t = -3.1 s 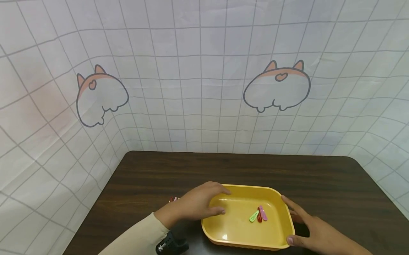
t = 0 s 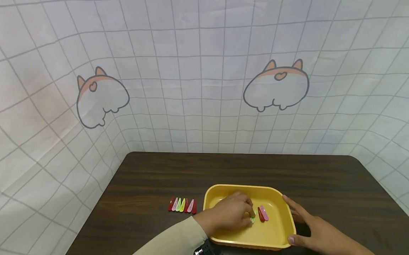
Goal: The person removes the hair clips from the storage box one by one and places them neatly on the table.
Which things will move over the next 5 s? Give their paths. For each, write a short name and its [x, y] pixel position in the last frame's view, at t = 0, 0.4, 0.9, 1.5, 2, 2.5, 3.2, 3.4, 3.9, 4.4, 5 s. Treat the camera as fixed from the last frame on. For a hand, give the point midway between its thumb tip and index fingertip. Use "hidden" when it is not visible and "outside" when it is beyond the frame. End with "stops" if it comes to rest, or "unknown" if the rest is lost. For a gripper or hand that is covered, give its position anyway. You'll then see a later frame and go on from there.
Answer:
light green hair clip: [253, 218] [254, 215] [254, 215] [253, 217] [252, 215] [252, 208] [240, 202] [237, 200] [224, 196] [212, 192] [201, 194]
left hand: [250, 217] [253, 211] [254, 213] [253, 215] [251, 213] [251, 206] [240, 200] [237, 198] [225, 193] [213, 189] [204, 191]

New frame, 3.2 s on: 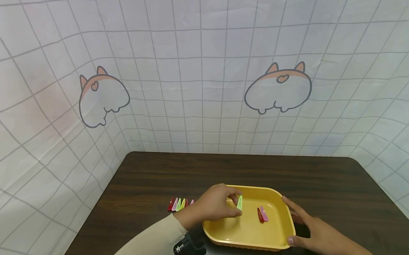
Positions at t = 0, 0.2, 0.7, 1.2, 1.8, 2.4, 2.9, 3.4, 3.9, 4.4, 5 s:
light green hair clip: [240, 203] [236, 201] [223, 198] [211, 194] [201, 195] [191, 197] [186, 199] [179, 200] [173, 201] [167, 203] [167, 203]
left hand: [240, 201] [237, 199] [225, 195] [213, 191] [204, 192] [194, 194] [188, 196] [182, 196] [176, 197] [171, 199] [170, 200]

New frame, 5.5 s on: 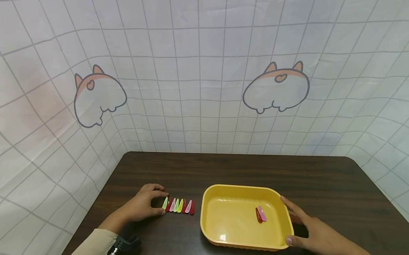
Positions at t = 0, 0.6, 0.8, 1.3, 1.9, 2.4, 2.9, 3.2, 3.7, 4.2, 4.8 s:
left hand: [168, 200] [174, 195] [178, 192] [192, 191] [205, 194] [216, 196] [228, 200] [235, 203] [246, 206] [256, 210] [258, 211]

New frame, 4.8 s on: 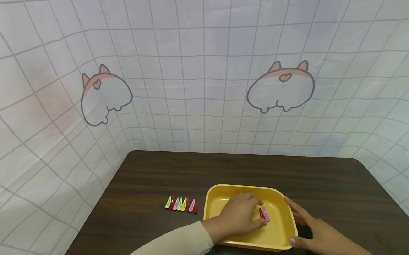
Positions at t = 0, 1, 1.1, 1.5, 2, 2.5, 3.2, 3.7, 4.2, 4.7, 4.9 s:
pink hair clip: [266, 215] [266, 215] [266, 215] [263, 213] [258, 215] [258, 219] [258, 219] [258, 220] [257, 221] stops
left hand: [261, 211] [263, 222] [264, 222] [262, 222] [257, 224] [258, 216] [258, 217] [257, 218] [256, 221] [256, 220] [254, 218]

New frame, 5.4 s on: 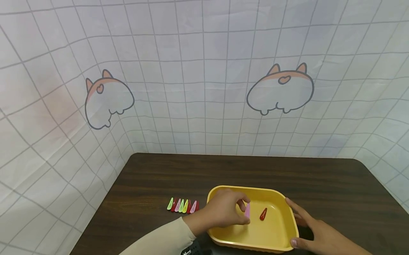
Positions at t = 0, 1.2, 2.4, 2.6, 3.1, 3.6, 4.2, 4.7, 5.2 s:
pink hair clip: [247, 211] [217, 199] [191, 198] [188, 198] [179, 199] [171, 200] [165, 201] stops
left hand: [247, 209] [219, 198] [193, 195] [190, 196] [182, 196] [175, 196] [169, 198] stops

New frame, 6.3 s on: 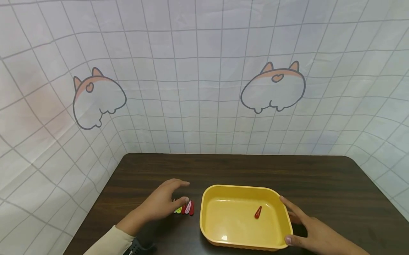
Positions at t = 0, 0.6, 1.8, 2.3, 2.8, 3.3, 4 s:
left hand: [189, 189] [212, 195] [237, 203] [246, 204] [254, 206] [260, 209] [254, 217]

